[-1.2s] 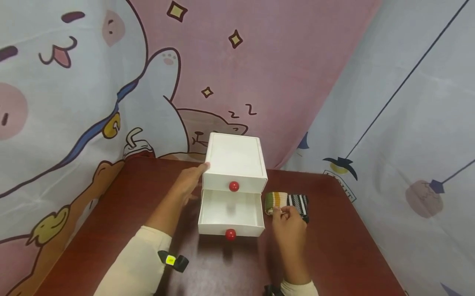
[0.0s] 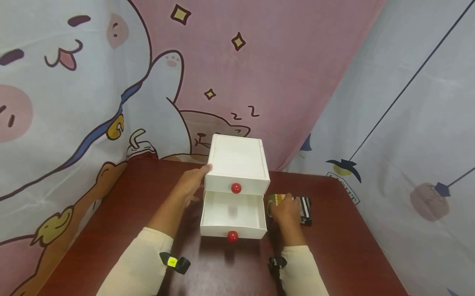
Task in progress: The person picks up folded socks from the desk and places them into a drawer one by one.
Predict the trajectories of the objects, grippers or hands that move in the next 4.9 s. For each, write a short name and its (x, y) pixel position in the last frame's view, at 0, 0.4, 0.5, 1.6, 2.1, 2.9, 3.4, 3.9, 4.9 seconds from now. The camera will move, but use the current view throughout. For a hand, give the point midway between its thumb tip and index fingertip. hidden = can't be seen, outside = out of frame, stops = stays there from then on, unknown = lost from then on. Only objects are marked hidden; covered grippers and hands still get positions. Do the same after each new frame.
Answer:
green, yellow and cream folded socks: (277, 204) (275, 204) (275, 204) (271, 204) (275, 202) (283, 195) (273, 198) (247, 206) (234, 209)
right hand: (286, 200) (284, 207) (283, 209) (278, 208) (284, 196) (296, 189) (285, 191) (259, 203) (246, 208)

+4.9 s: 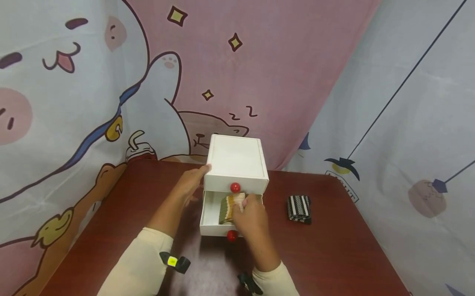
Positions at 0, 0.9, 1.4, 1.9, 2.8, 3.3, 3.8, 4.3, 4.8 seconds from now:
white drawer with red knob: (232, 217) (232, 217) (232, 217) (232, 217) (233, 217) (232, 212) (232, 207) (232, 202) (233, 199)
right hand: (245, 208) (245, 209) (244, 211) (240, 230) (235, 238) (236, 229) (234, 216) (235, 207) (235, 202)

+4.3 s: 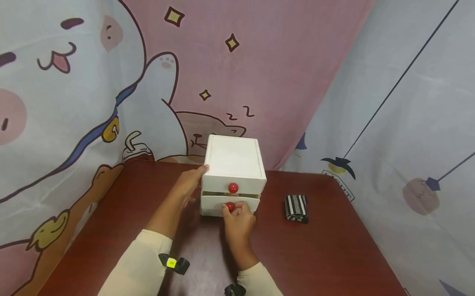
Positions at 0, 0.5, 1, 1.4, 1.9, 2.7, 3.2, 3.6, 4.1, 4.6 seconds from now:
white drawer with red knob: (223, 212) (223, 212) (223, 212) (223, 212) (227, 211) (226, 212) (227, 217) (226, 220) (227, 226) (227, 231)
right hand: (233, 207) (233, 202) (235, 206) (232, 215) (231, 216) (230, 220) (232, 228) (231, 235) (232, 245) (233, 254)

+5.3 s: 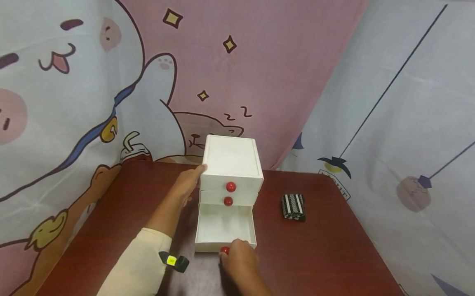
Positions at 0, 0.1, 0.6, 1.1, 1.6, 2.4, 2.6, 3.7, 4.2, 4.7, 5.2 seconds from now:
black and white striped folded socks: (293, 207) (293, 207) (293, 207) (293, 207) (294, 206) (289, 204) (289, 204) (282, 199) (270, 207) (247, 217) (239, 219)
right hand: (230, 257) (232, 259) (263, 239) (299, 211) (303, 207) (296, 205) (296, 204) (292, 192) (279, 200) (252, 212) (243, 216)

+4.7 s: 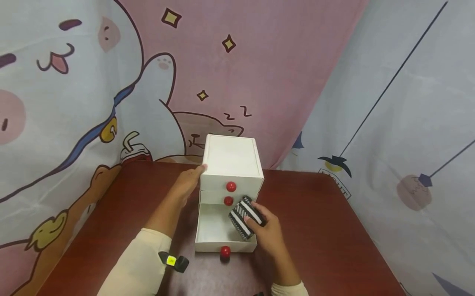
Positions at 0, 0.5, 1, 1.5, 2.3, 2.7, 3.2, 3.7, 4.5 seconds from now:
black and white striped folded socks: (247, 217) (239, 218) (239, 222) (236, 226) (227, 227) (229, 227) (227, 222) stops
right hand: (253, 211) (243, 215) (243, 218) (239, 223) (230, 226) (231, 224) (236, 224) (227, 246) (228, 256)

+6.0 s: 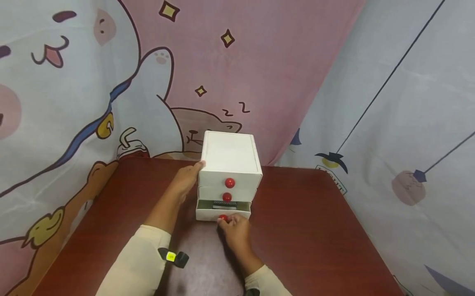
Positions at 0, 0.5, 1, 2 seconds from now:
right hand: (226, 222) (226, 216) (227, 213) (228, 211)

